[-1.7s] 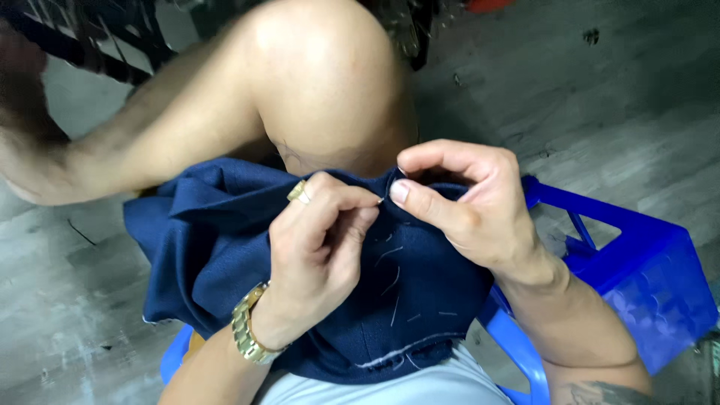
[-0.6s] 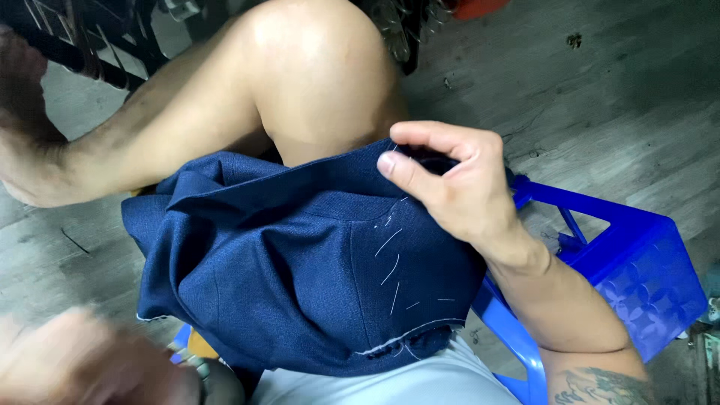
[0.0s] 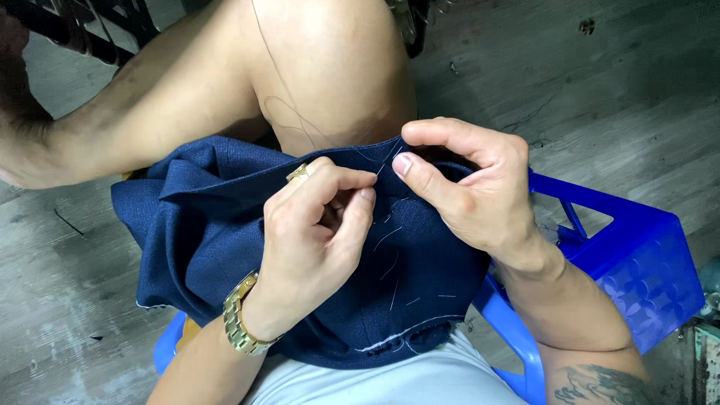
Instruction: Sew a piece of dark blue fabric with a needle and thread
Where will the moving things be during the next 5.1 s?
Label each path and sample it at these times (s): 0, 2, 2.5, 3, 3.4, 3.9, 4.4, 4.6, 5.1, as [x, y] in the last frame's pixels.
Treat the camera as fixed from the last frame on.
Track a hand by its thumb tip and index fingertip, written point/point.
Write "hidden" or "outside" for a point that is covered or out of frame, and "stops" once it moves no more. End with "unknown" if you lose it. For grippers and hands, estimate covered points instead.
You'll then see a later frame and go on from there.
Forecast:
dark blue fabric garment: [315, 254] [337, 250] [339, 242] [332, 242] [333, 242] [335, 248] [336, 239] [331, 245] [331, 244]
sewing needle with thread: [382, 168] hidden [409, 158] [407, 154] [400, 172] hidden hidden hidden [398, 162]
right hand: [400, 158]/[404, 136] [425, 137]/[423, 113] [420, 153]/[421, 136] [414, 157]/[419, 137] [408, 166]/[411, 147] [408, 175]/[417, 150] [429, 125]/[432, 111] [415, 140]/[424, 117] [417, 154]/[424, 130]

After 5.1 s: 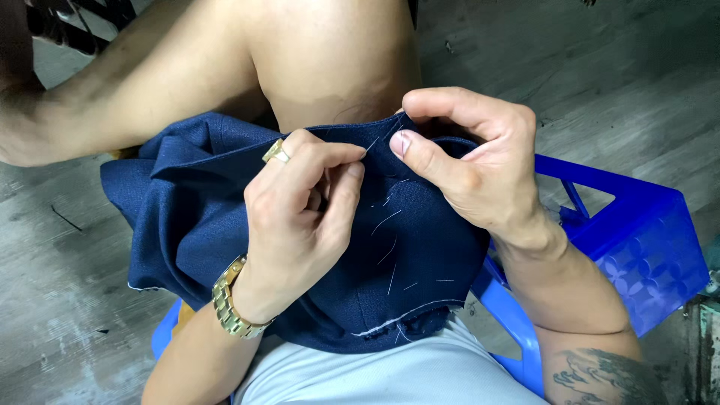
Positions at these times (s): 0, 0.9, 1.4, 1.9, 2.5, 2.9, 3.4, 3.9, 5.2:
sewing needle with thread: [374, 144] [372, 148] [372, 150] [372, 148] [373, 161] [368, 166] hidden hidden [374, 159]
left hand: [352, 157]/[361, 161] [283, 148]/[292, 158] [351, 162]/[360, 162] [349, 158]/[358, 160] [357, 157]/[361, 169] [346, 161]/[353, 166] [315, 253]/[343, 235] outside [357, 150]/[362, 165]
right hand: [395, 136]/[403, 110] [395, 134]/[402, 115] [393, 138]/[400, 116] [392, 139]/[399, 117] [389, 154]/[395, 126] [383, 160]/[392, 131] [386, 153]/[396, 131] [396, 133]/[404, 124] [389, 152]/[392, 137]

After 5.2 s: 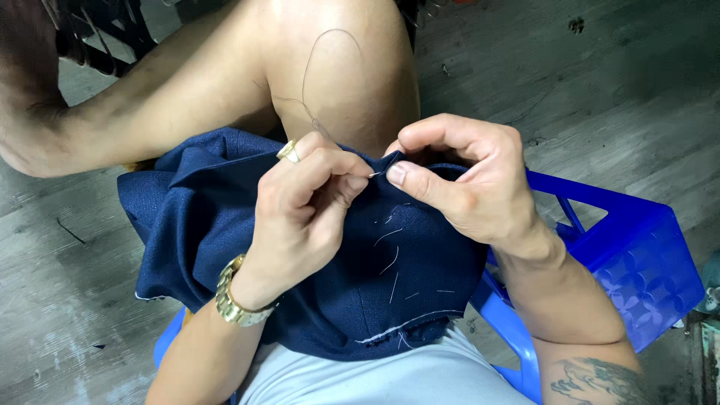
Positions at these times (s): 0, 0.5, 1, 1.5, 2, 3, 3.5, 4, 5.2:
dark blue fabric garment: [313, 245] [317, 258] [302, 247] [299, 253] [375, 366] [274, 322] [246, 232] [233, 184] [225, 180]
sewing needle with thread: [376, 174] hidden hidden hidden hidden hidden hidden [214, 158] [223, 168]
left hand: [360, 166]/[364, 180] [335, 171]/[351, 180] [357, 211]/[370, 208] outside [385, 332]/[392, 325] [124, 314]/[133, 308] [40, 236]/[26, 221] [201, 171]/[206, 165] [214, 169]/[216, 175]
right hand: [389, 169]/[392, 155] [389, 173]/[397, 149] [381, 173]/[382, 147] [365, 210]/[355, 183] [643, 337]/[620, 326] [279, 287]/[271, 268] [254, 181]/[255, 160] [251, 164]/[249, 152] [241, 170]/[245, 162]

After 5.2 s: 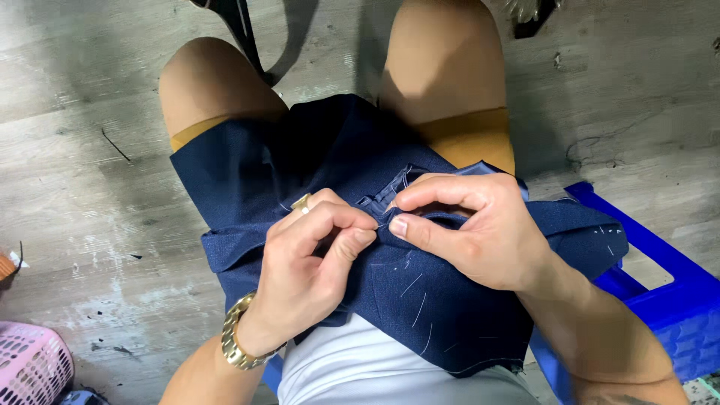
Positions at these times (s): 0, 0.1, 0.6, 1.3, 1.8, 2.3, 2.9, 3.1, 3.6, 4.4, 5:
sewing needle with thread: [380, 226] [372, 222] hidden hidden [386, 206] [392, 217] [392, 210] [393, 207] [393, 200] [392, 203] [390, 206]
left hand: [371, 226]/[370, 231] [355, 225]/[356, 230] [348, 248]/[373, 258] [271, 212]/[285, 214] [371, 217]/[376, 213] [376, 216]/[377, 219] [393, 241]/[389, 240] [359, 266]/[366, 253] [370, 199]/[373, 210] [17, 213]/[64, 220] [368, 205]/[372, 211]
right hand: [392, 225]/[396, 214] [391, 232]/[397, 208] [386, 227]/[391, 210] [403, 202]/[408, 189] [404, 208]/[413, 196] [403, 217]/[413, 205] [423, 194]/[437, 174] [428, 185]/[442, 165] [403, 209]/[421, 191] [409, 198]/[426, 184] [418, 203]/[435, 186]

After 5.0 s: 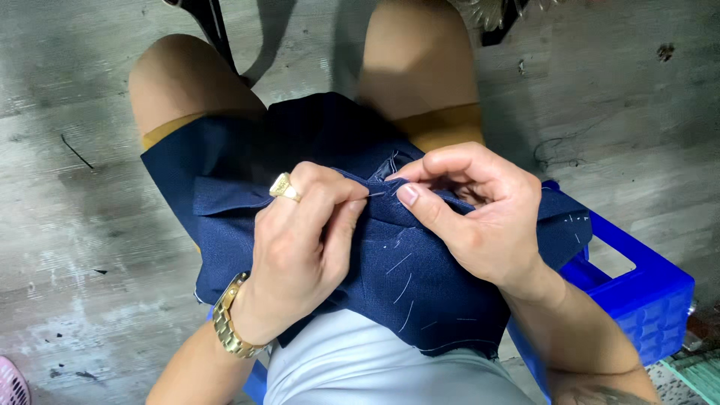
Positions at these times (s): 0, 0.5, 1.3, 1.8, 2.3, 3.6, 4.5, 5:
left hand: [355, 193]/[359, 199] [363, 200]/[366, 199] [368, 200]/[368, 207] [363, 215]/[375, 234] unknown
right hand: [402, 192]/[419, 174] [401, 191]/[408, 180] [397, 202]/[411, 191] [389, 212]/[399, 198] [396, 188]/[408, 179] [404, 197]/[417, 191] [396, 203]/[422, 182] [387, 204]/[386, 192]

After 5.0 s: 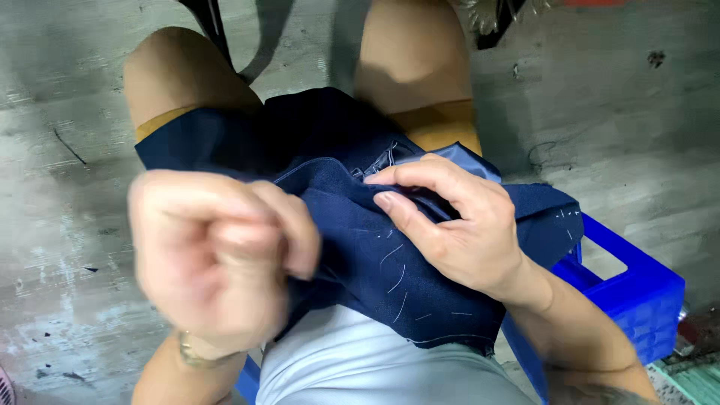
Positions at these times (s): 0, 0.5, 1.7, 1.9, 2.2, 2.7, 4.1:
dark blue fabric garment: [354, 219] [345, 231] [383, 326] [368, 294] [354, 265] [338, 231] [345, 226]
sewing needle with thread: hidden hidden hidden hidden [322, 257] [329, 216] [326, 229]
left hand: [248, 225]/[260, 240] outside [282, 284]/[289, 273] [261, 264]/[264, 246] [295, 252]/[309, 253] [271, 220]/[317, 213] [278, 214]/[311, 223]
right hand: [380, 195]/[379, 183] [377, 201]/[379, 196] [383, 315]/[378, 286] [370, 273]/[369, 263] [367, 252]/[360, 238] [352, 221]/[354, 204] [332, 242]/[337, 222]

